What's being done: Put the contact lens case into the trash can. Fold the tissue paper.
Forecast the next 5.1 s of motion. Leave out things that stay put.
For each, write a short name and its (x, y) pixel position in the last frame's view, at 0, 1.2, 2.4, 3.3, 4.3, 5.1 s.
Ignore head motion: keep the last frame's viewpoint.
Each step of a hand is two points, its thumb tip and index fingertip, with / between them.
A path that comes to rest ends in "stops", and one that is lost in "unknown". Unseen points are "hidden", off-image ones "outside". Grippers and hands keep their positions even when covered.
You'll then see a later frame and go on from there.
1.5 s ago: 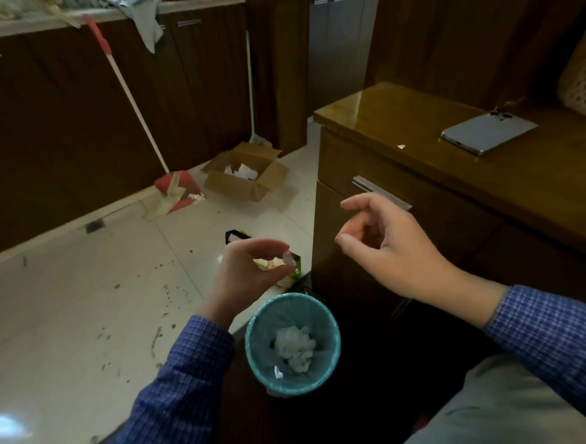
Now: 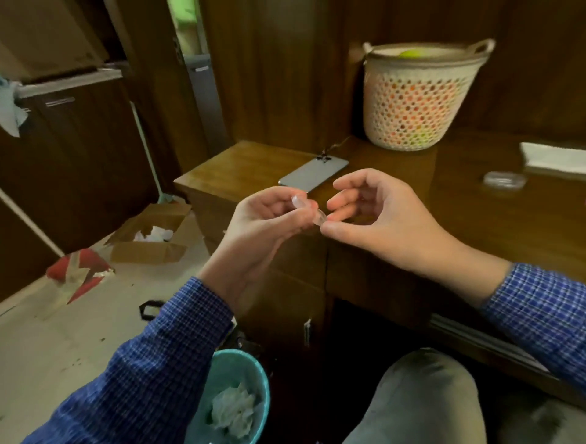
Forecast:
clear two-well contact lens case: (309, 211) outside stops
white tissue sheet: (555, 157) (555, 157) (555, 157) (562, 158) outside outside
left hand: (313, 210)/(311, 199) (582, 232)/outside (540, 159)/(548, 154) (546, 160)/(550, 160) (574, 88)/(566, 93) (581, 55)/(585, 60)
right hand: (320, 225)/(330, 186) outside (579, 166)/(574, 163) outside/(584, 166) outside outside

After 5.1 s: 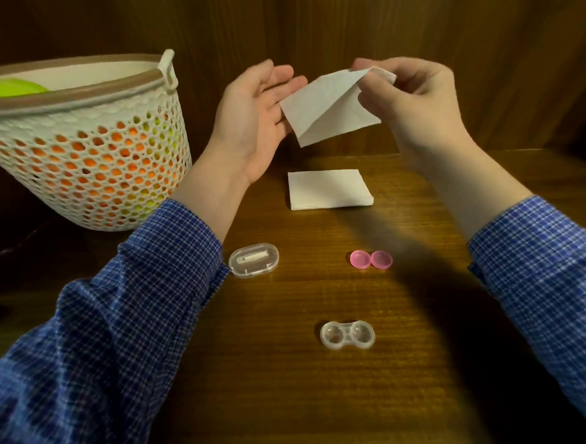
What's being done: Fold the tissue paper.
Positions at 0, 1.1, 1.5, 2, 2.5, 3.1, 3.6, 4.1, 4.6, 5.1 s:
white tissue sheet: (333, 105) (352, 267) (384, 370) (337, 276) (348, 273) (355, 302) (339, 315) (351, 399) (342, 324) (347, 323)
left hand: (272, 70)/(289, 75) (227, 151)/(239, 91) (388, 352)/(368, 339) (291, 253)/(314, 267) (299, 256)/(312, 261) (285, 260)/(312, 277) (277, 273)/(298, 312) (300, 318)/(318, 358) (303, 267)/(331, 266) (316, 287)/(318, 286)
right hand: (365, 75)/(355, 79) (420, 214)/(424, 171) (417, 275)/(413, 235) (388, 271)/(352, 252) (347, 258)/(347, 241) (408, 291)/(383, 286) (393, 294)/(367, 315) (327, 357)/(317, 378) (345, 278)/(347, 315) (354, 274)/(352, 315)

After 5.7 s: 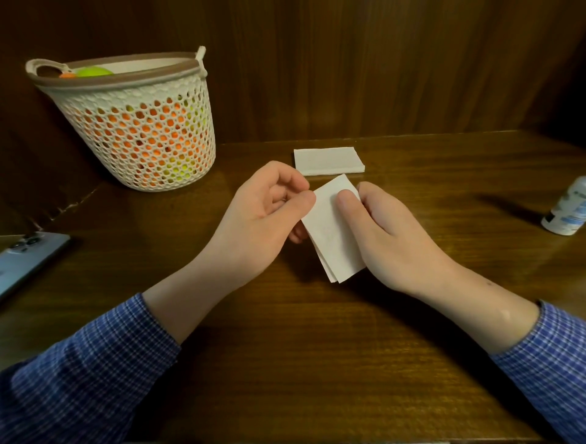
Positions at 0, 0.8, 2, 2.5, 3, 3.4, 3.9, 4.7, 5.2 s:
white tissue sheet: (334, 227) (325, 251) (340, 238) (338, 263) (310, 234) (311, 237) (310, 250) (309, 226) (326, 215)
left hand: (309, 194)/(311, 187) (309, 206)/(323, 216) (309, 195)/(309, 210) (320, 208)/(327, 224) (290, 181)/(294, 195) (290, 180)/(297, 196) (299, 181)/(297, 192) (274, 165)/(298, 188) (317, 201)/(317, 220)
right hand: (337, 188)/(339, 221) (341, 196)/(341, 208) (332, 201)/(329, 213) (323, 221)/(320, 241) (326, 216)/(329, 252) (322, 216)/(315, 240) (303, 228)/(296, 249) (314, 214)/(295, 223) (325, 200)/(310, 197)

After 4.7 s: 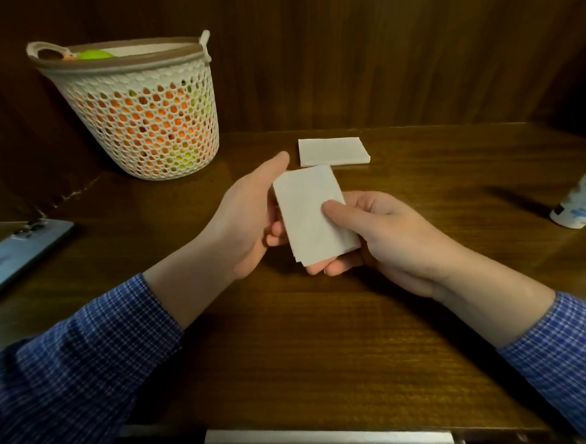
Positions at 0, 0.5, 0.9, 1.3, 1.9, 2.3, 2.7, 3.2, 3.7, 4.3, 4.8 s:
white tissue sheet: (314, 214) (331, 204) (333, 209) (338, 200) (332, 204) (325, 241) (302, 221) (313, 246) (310, 238) (332, 205) (331, 202)
left hand: (280, 153)/(303, 177) (324, 190)/(321, 210) (336, 229)/(334, 206) (324, 191)/(326, 201) (312, 182)/(328, 173) (311, 171)/(323, 188) (291, 159)/(300, 172) (319, 187)/(327, 207) (313, 187)/(322, 201) (330, 202)/(336, 179) (321, 203)/(331, 194)
right hand: (320, 202)/(300, 212) (331, 189)/(315, 186) (329, 189)/(315, 195) (339, 180)/(324, 191) (335, 180)/(321, 183) (323, 200)/(326, 227) (325, 203)/(324, 233) (340, 217)/(317, 190) (338, 223)/(323, 202) (348, 193)/(345, 168) (348, 189)/(350, 163)

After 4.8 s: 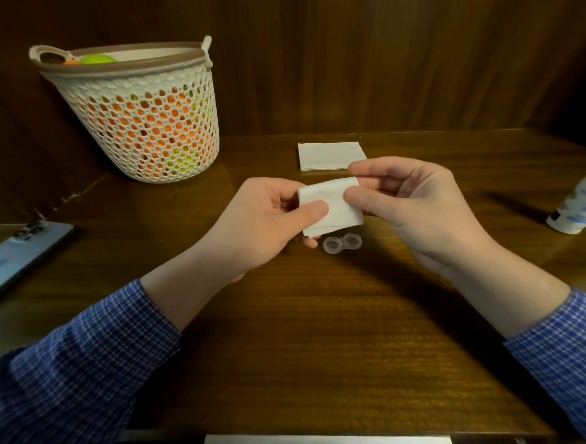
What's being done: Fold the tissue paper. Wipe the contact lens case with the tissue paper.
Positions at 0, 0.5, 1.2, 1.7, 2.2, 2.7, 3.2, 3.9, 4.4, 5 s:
white tissue sheet: (331, 207) (331, 203) (335, 206) (327, 211) (329, 206) (335, 205) (340, 191) (372, 242) (372, 254) (349, 241)
left hand: (322, 207)/(331, 199) (320, 198)/(336, 221) (317, 190)/(330, 203) (322, 213)/(332, 201) (318, 212)/(327, 201) (322, 216)/(329, 204) (337, 206)/(342, 205) (347, 246)/(347, 234) (338, 254)/(347, 240) (340, 260)/(350, 245)
right hand: (348, 194)/(351, 169) (347, 192)/(352, 179) (349, 192)/(354, 183) (338, 204)/(351, 184) (346, 208)/(347, 194) (357, 197)/(350, 191) (350, 196)/(338, 190) (352, 232)/(357, 239) (350, 244)/(352, 244) (338, 243)/(348, 248)

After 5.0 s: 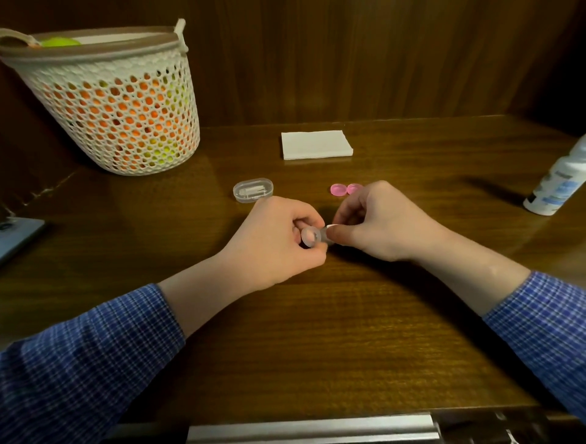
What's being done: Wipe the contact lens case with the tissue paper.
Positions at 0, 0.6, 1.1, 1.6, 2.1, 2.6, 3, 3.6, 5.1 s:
clear two-well contact lens case: (318, 236) (320, 220) (316, 222) (323, 213) (322, 228) (324, 219) (324, 211) (324, 222) (329, 228)
white tissue sheet: (331, 228) (355, 240) (350, 225) (354, 232) (352, 213) (347, 228) (352, 217) (347, 203) (330, 207)
left hand: (322, 248)/(332, 232) (321, 232)/(332, 207) (321, 236)/(330, 228) (325, 218)/(329, 193) (315, 210)/(332, 210) (315, 214)/(323, 191) (311, 202)/(320, 183) (312, 211)/(329, 203) (316, 220)/(330, 204)
right hand: (321, 231)/(331, 236) (326, 224)/(331, 231) (321, 223)/(323, 224) (325, 212)/(326, 218) (327, 209)/(326, 210) (315, 204)/(324, 213) (322, 197)/(325, 207) (321, 203)/(327, 202) (317, 214)/(330, 214)

